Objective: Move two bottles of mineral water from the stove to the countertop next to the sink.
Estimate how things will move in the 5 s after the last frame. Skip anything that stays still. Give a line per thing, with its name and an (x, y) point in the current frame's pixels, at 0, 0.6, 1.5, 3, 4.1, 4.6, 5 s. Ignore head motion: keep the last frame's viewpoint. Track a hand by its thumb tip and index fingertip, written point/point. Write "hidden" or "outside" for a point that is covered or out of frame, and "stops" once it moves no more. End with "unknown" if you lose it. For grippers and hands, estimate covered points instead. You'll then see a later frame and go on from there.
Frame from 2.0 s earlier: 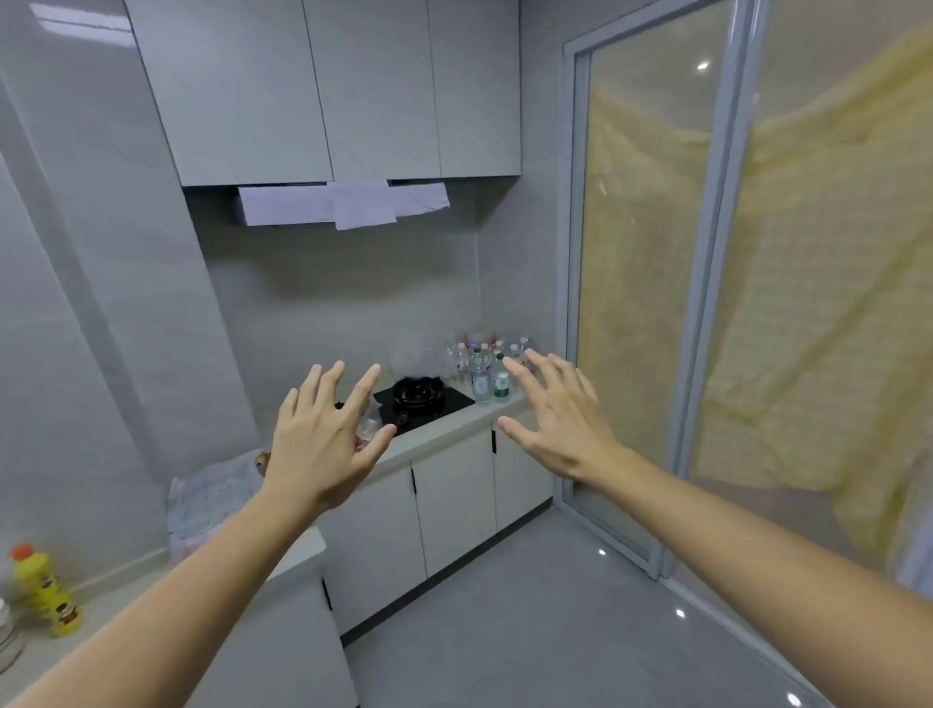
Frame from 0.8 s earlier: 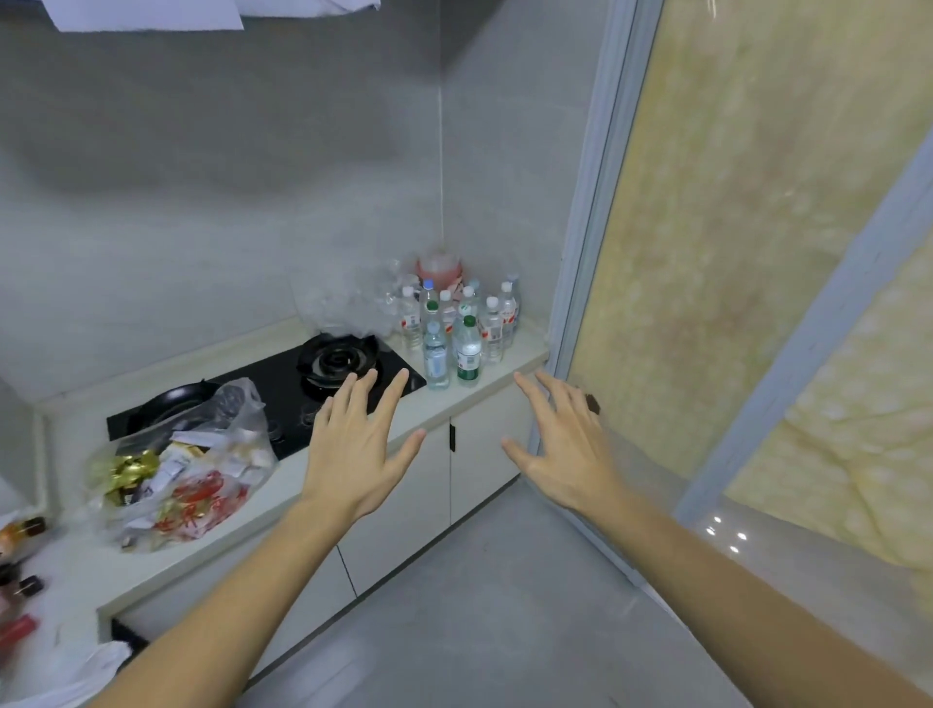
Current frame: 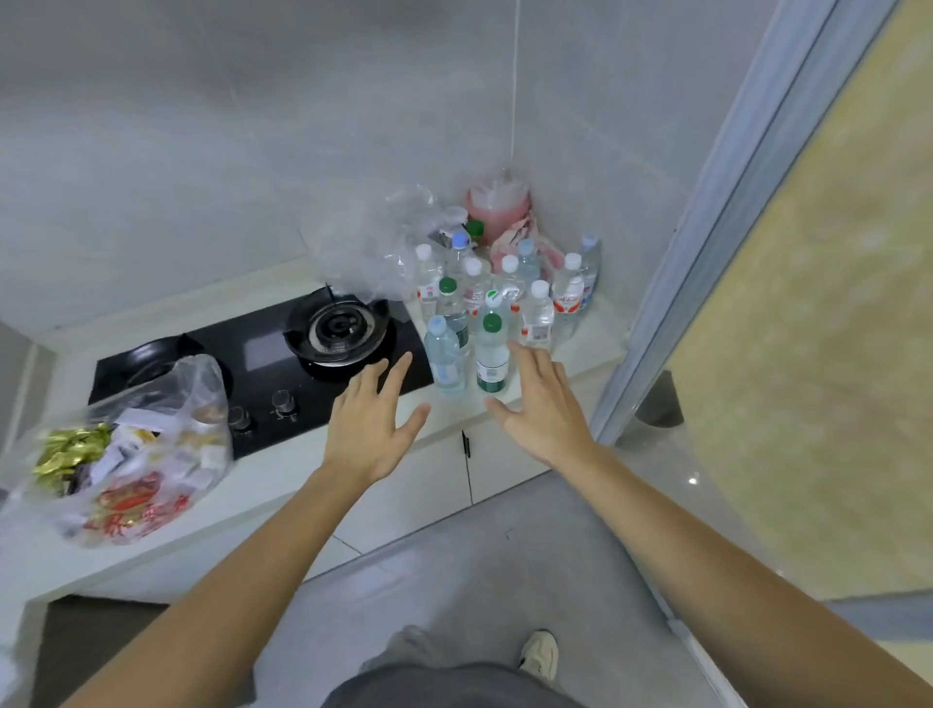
water bottle with pale blue cap and label: (446, 359) (446, 359) (448, 367) outside hidden hidden hidden
green-capped water bottle with white and green label: (491, 356) (491, 356) (495, 362) (161, 634) hidden hidden hidden
left hand: (424, 402)/(404, 355) (445, 378)/(420, 347) (456, 388)/(448, 361) outside unknown
right hand: (491, 399)/(511, 342) (477, 377)/(507, 347) (475, 378)/(494, 357) (176, 677)/(145, 645) unknown

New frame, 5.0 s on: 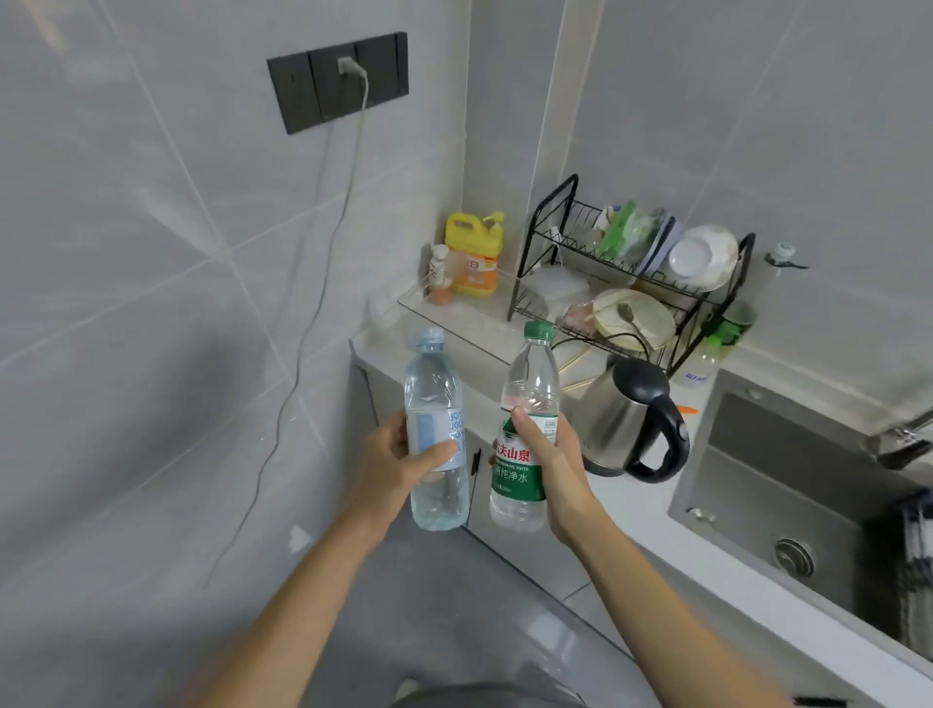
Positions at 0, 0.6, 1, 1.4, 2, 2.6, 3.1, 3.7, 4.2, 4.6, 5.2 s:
water bottle with pale blue cap and label: (436, 434) (496, 233) (499, 220) (494, 248) (512, 260) (514, 245) (513, 246) (513, 253) (514, 250) (516, 251) (526, 234)
green-capped water bottle with white and green label: (525, 429) (538, 283) (538, 276) (532, 297) (544, 304) (542, 294) stops
left hand: (453, 451)/(440, 426) (493, 284)/(478, 275) (500, 279)/(492, 262) (501, 303)/(498, 290) (518, 311)/(521, 286) (534, 284)/(522, 274) (536, 282)/(521, 276) (531, 284)/(535, 280) (532, 285)/(532, 276) (532, 285)/(536, 276) (533, 271)/(536, 259)
right hand: (509, 414)/(511, 414) (530, 269)/(532, 273) (526, 271)/(542, 268) (515, 297)/(545, 294) (528, 307)/(560, 295) (536, 278)/(558, 284) (545, 284)/(554, 280) (542, 290)/(557, 282) (546, 291)/(560, 282) (548, 291)/(562, 282) (541, 282)/(562, 280)

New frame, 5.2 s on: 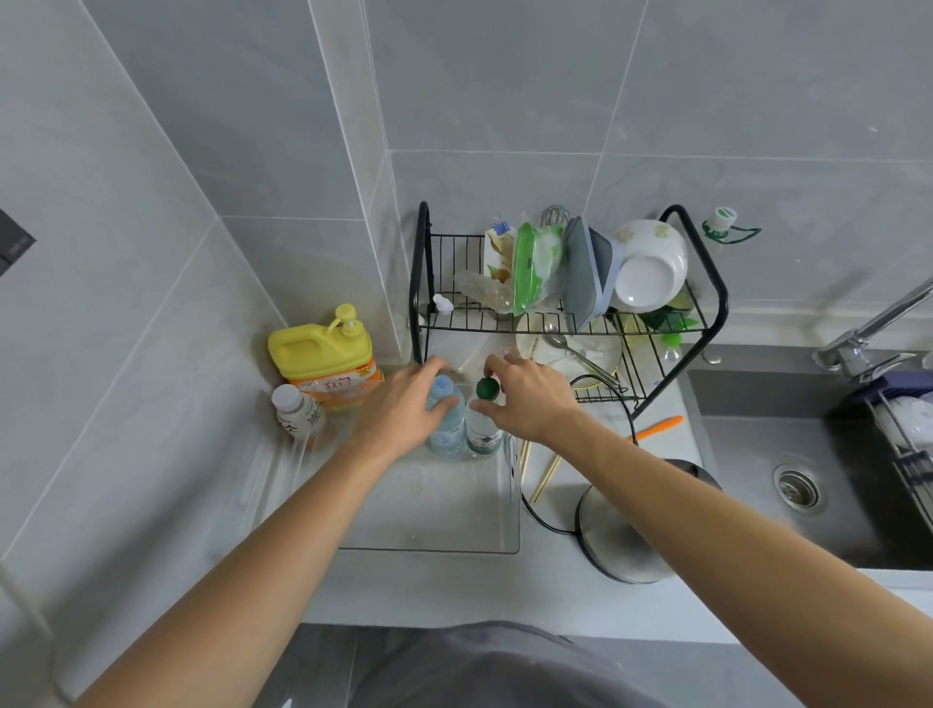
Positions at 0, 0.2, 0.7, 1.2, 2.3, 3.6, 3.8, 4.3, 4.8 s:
left hand: (456, 396)/(446, 370) (448, 383)/(433, 355) (614, 397)/(611, 317) outside unknown
right hand: (472, 401)/(495, 378) (498, 386)/(518, 361) (672, 442)/(726, 379) outside unknown

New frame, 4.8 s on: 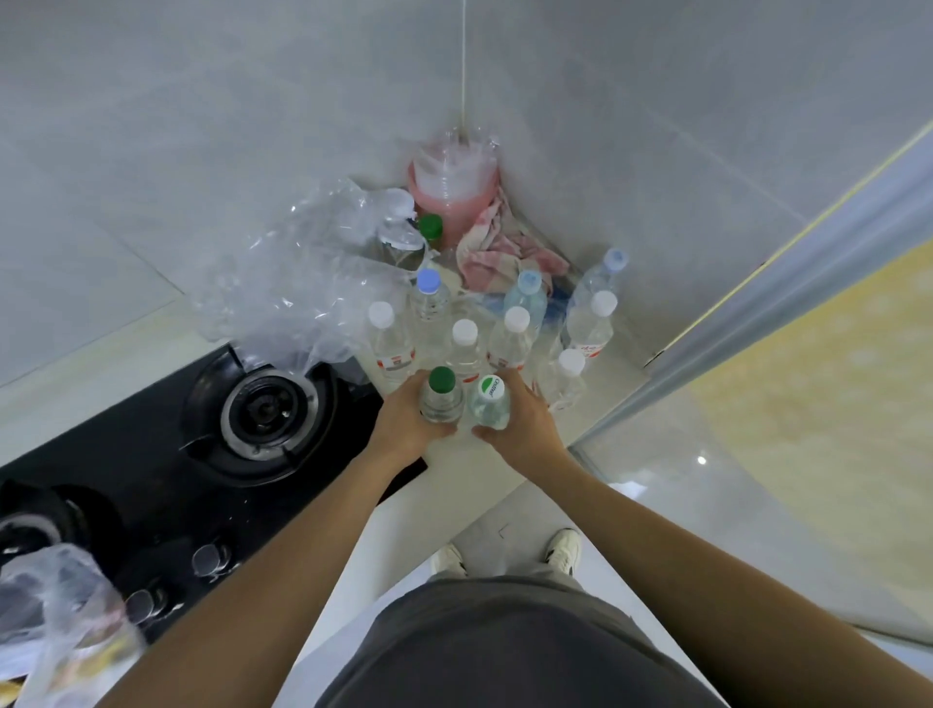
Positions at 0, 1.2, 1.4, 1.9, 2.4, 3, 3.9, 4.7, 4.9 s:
green-capped water bottle with dark green label: (442, 397) (356, 537) outside outside hidden hidden hidden hidden hidden
white-capped Bonjour Foret water bottle: (490, 404) (479, 435) (459, 557) outside hidden hidden hidden hidden hidden
left hand: (460, 430)/(441, 388) (351, 522)/(353, 495) outside/(361, 675) unknown
right hand: (476, 434)/(496, 377) (442, 411)/(418, 403) (397, 552)/(390, 563) outside unknown

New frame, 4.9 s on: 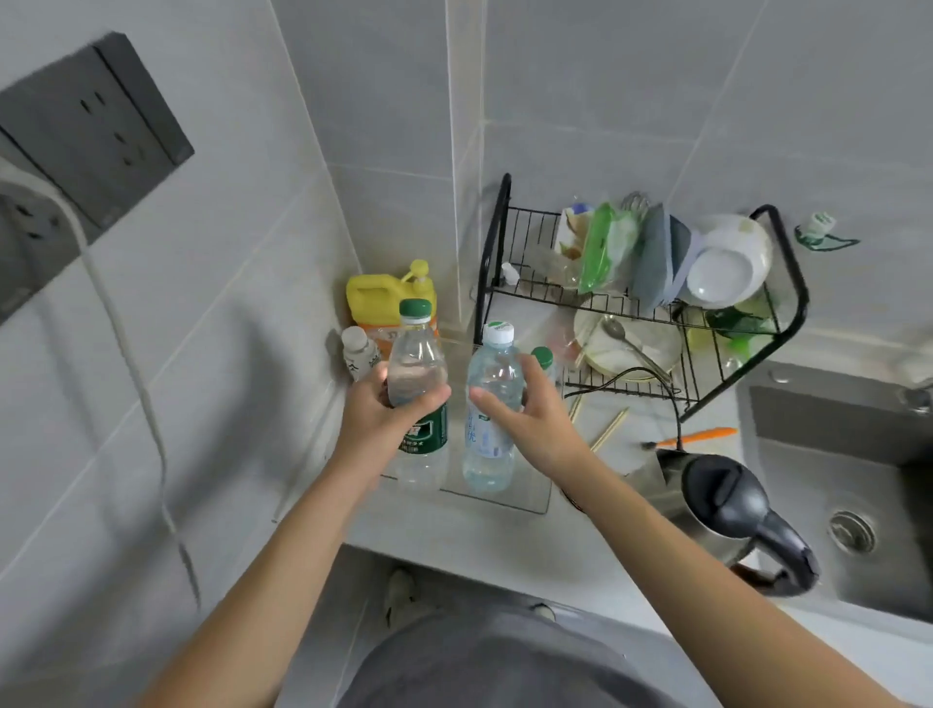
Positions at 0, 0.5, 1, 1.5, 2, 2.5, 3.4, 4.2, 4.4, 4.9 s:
green-capped water bottle with dark green label: (418, 397) (416, 409) (420, 424) (419, 400) (437, 358) (401, 356) (417, 359) stops
white-capped Bonjour Foret water bottle: (493, 410) (464, 428) (469, 431) (470, 436) (470, 431) (440, 370) (449, 373) stops
left hand: (445, 395)/(430, 376) (440, 433)/(421, 393) (435, 431)/(425, 399) (432, 391)/(417, 380) (453, 349)/(443, 334) (410, 341)/(402, 329) (423, 347)/(418, 335) stops
right hand: (474, 390)/(492, 362) (447, 438)/(473, 406) (457, 430)/(466, 394) (462, 425)/(479, 402) (473, 416)/(482, 396) (446, 350)/(444, 333) (463, 350)/(451, 337) stops

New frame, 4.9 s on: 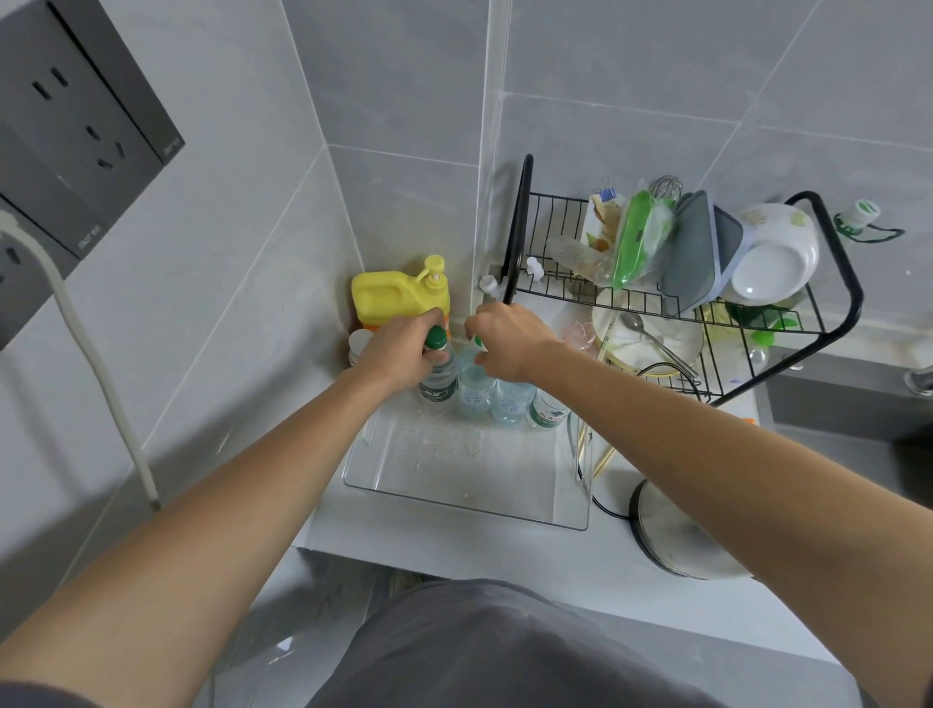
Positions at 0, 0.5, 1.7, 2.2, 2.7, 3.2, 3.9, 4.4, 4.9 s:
left hand: (443, 354)/(438, 337) (449, 354)/(425, 310) outside unknown
right hand: (480, 355)/(475, 335) (503, 365)/(506, 331) outside unknown

